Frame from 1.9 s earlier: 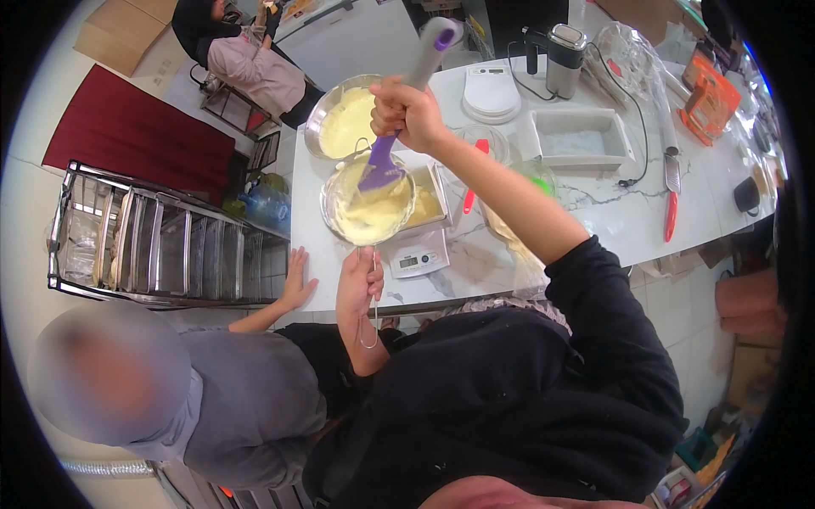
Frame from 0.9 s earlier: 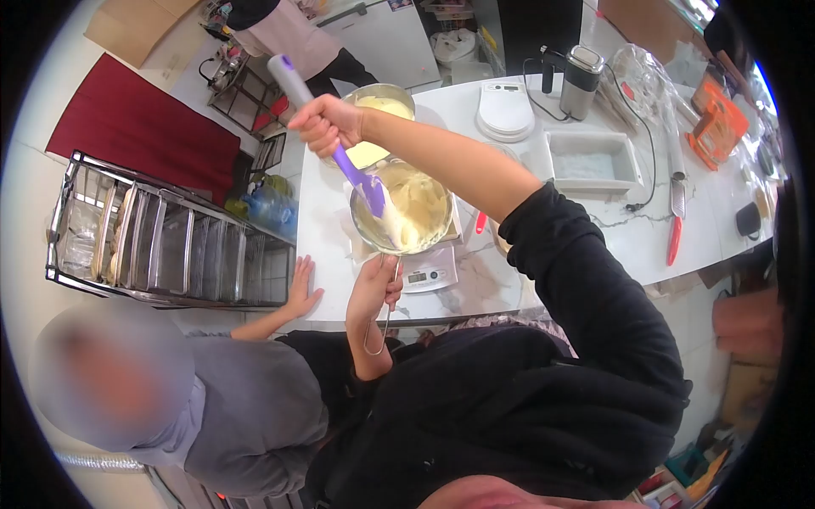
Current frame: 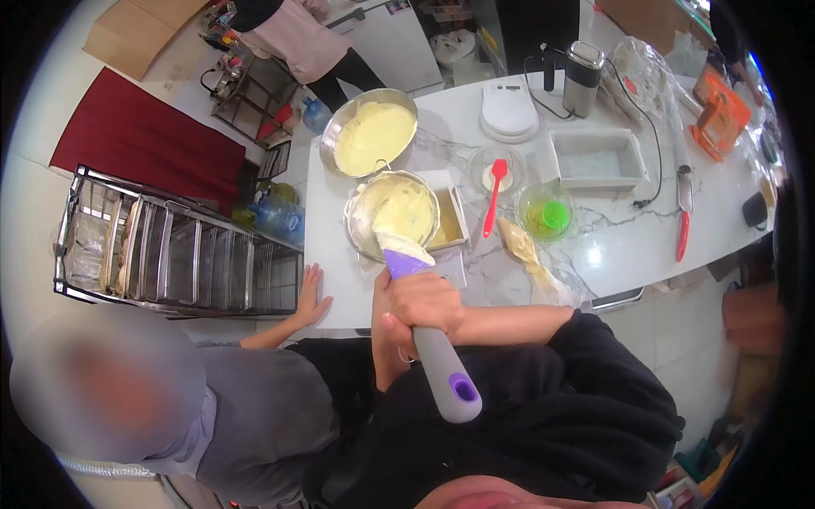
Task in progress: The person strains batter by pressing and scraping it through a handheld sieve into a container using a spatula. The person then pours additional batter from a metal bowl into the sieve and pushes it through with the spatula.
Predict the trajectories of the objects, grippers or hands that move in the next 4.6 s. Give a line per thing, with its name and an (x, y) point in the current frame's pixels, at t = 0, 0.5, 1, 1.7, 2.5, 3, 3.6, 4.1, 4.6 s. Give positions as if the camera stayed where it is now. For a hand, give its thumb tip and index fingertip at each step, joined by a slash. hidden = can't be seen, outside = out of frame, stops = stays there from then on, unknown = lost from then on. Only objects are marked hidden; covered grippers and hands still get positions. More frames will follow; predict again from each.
purple spatula with grey handle: (423, 312) (429, 295) (381, 223) (420, 146) (418, 167) (430, 180) (405, 183) (450, 154) (439, 141)
metal sieve with wire handle: (392, 216) (388, 224) (387, 237) (388, 229) (386, 235) (388, 235) (390, 234) (393, 224) (396, 221)
right hand: (381, 319)/(410, 324) (389, 315)/(417, 303) (349, 249)/(362, 236) (385, 126)/(410, 152) (376, 177)/(396, 202) (382, 220)/(421, 227) (382, 227)/(416, 214) (403, 169)/(433, 182) (404, 104)/(435, 135)

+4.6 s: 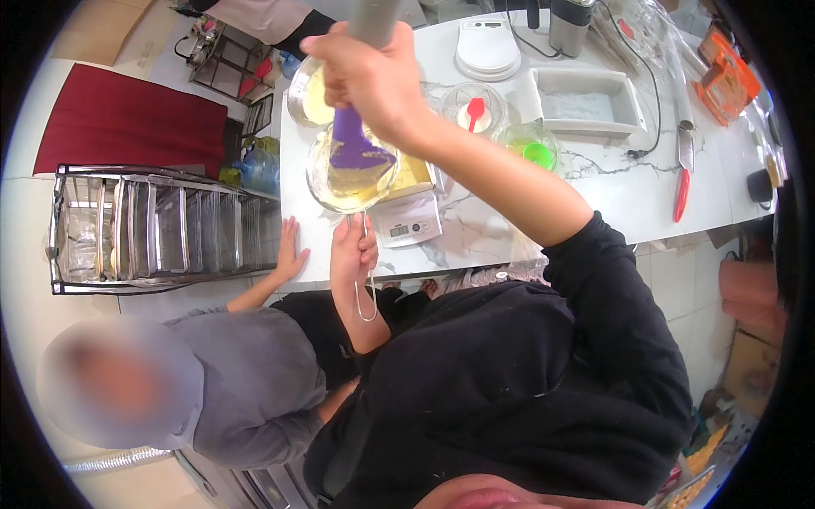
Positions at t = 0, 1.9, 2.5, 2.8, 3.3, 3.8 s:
purple spatula with grey handle: (357, 79) (357, 73) (362, 131) (359, 121) (332, 154) (315, 150)
right hand: (310, 46)/(351, 74) (301, 104)/(336, 114) (299, 165)/(337, 173) (302, 155)/(334, 153) (300, 186)/(330, 178) (286, 189)/(315, 179)

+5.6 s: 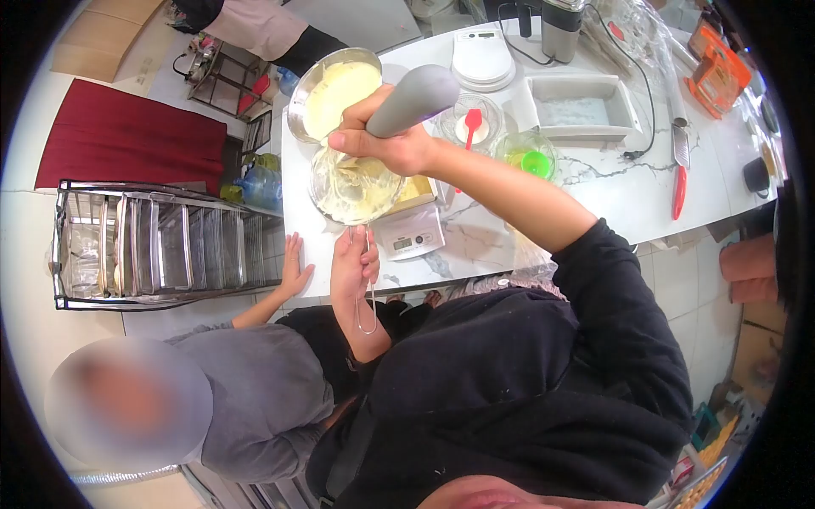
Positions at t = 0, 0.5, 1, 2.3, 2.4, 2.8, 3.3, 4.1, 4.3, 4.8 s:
purple spatula with grey handle: (386, 123) (384, 145) (382, 163) (390, 158) (389, 142) (396, 156) (374, 180) (485, 200) (507, 197) (438, 146)
metal sieve with wire handle: (357, 182) (355, 181) (343, 181) (338, 184) (348, 183) (345, 178) (345, 182) (337, 183) (342, 181) (333, 183)
left hand: (356, 226)/(367, 239) (357, 226)/(368, 239) (352, 227)/(364, 240) (340, 232)/(351, 243) (348, 232)/(359, 245) (347, 228)/(359, 241) (350, 232)/(362, 246) stops
right hand: (331, 151)/(368, 158) (338, 166)/(377, 168) (333, 201)/(372, 192) (347, 192)/(374, 189) (343, 176)/(365, 178) (344, 179)/(375, 177) (333, 209)/(369, 201) (513, 218)/(511, 207) (545, 205)/(547, 193) (486, 105)/(478, 119)

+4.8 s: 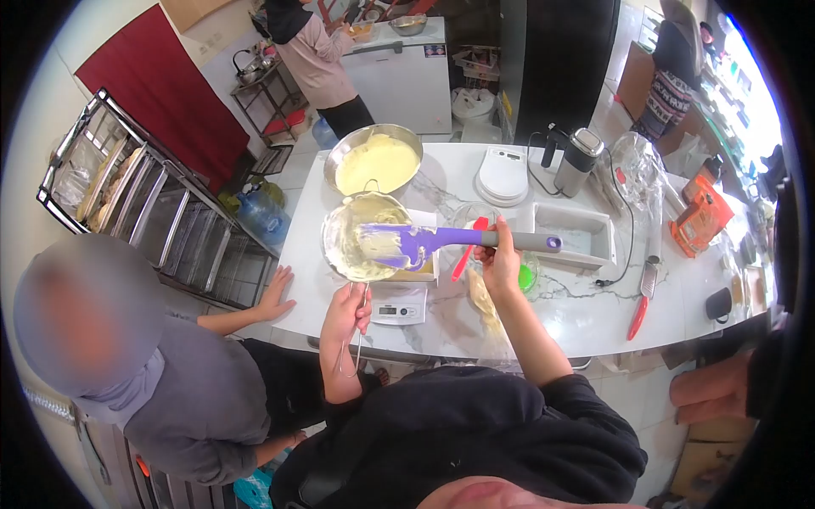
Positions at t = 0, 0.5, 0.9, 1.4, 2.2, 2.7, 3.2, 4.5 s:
purple spatula with grey handle: (458, 238) (509, 244) (528, 240) (469, 201) (446, 259) (495, 265) (461, 189) (456, 256)
left hand: (362, 282)/(368, 298) (356, 283)/(364, 299) (348, 281)/(340, 296) (356, 276)/(352, 291) (334, 253)/(361, 285) (334, 257)/(359, 287) (334, 257)/(357, 288) (346, 253)/(372, 280)
right hand: (505, 218)/(495, 227) (561, 224)/(554, 234) (584, 232)/(575, 240) (479, 181)/(478, 201) (461, 265)/(464, 265) (510, 277)/(512, 272) (502, 181)/(492, 193) (497, 254)/(489, 257)

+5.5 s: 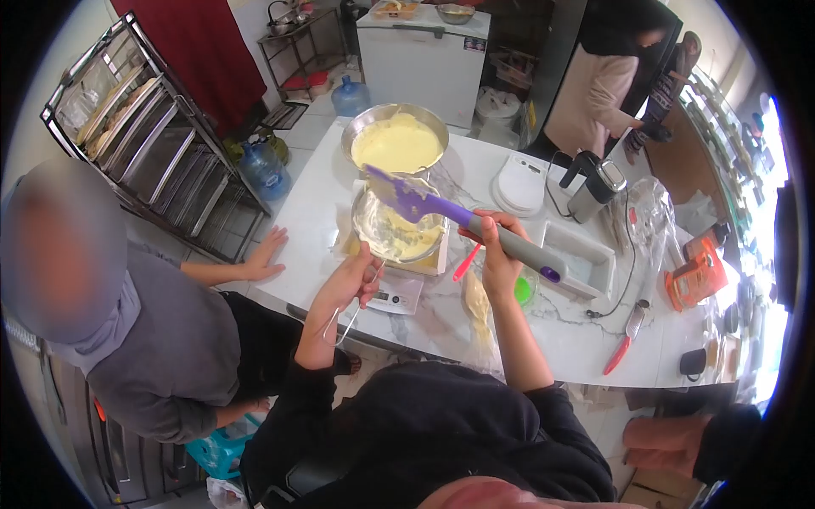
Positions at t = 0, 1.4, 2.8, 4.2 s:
purple spatula with grey handle: (462, 218) (462, 231) (559, 283) (545, 256)
metal sieve with wire handle: (399, 221) (380, 208) stops
left hand: (363, 239)/(378, 274) (373, 263)/(366, 261) (338, 266)/(325, 265) (349, 250)/(345, 263)
right hand: (488, 221)/(483, 219) (506, 242)/(502, 239) (596, 304)/(595, 295) (583, 273)/(580, 268)

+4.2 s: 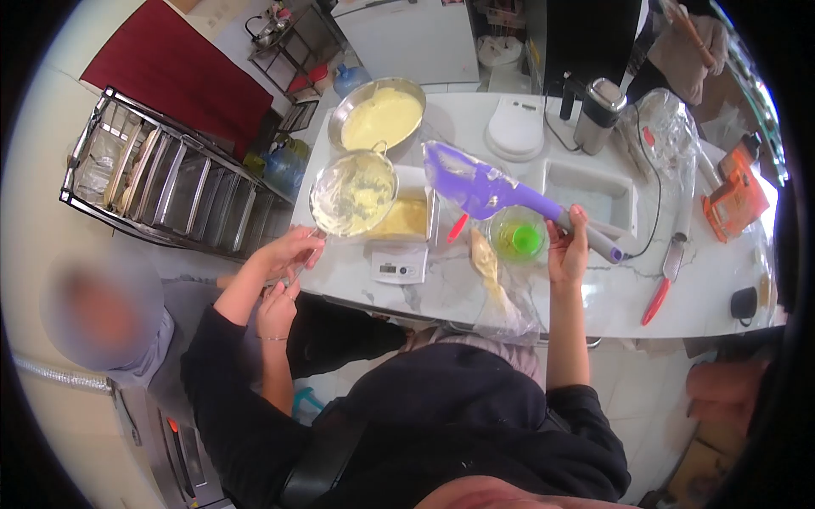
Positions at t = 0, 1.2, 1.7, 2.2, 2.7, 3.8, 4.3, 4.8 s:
purple spatula with grey handle: (528, 200) (430, 90) (387, 49) (357, 66) (369, 91) (380, 153) (377, 184) (373, 146)
large metal bowl of batter: (378, 117) (377, 119) (320, 75) (274, 118) (276, 144) (261, 160) (265, 155) (265, 149)
left hand: (321, 236)/(324, 248) (335, 124)/(354, 130) (277, 101)/(286, 95) (235, 159)/(214, 131) (233, 187)/(210, 159) (224, 215)/(196, 186) (232, 211)/(202, 182) (231, 205)/(201, 177)
right hand: (577, 212)/(575, 206) (432, 78)/(426, 82) (396, 43)/(380, 37) (361, 51)/(351, 53) (381, 81)/(365, 79) (380, 147)/(381, 147) (368, 178)/(372, 182) (361, 139)/(366, 143)

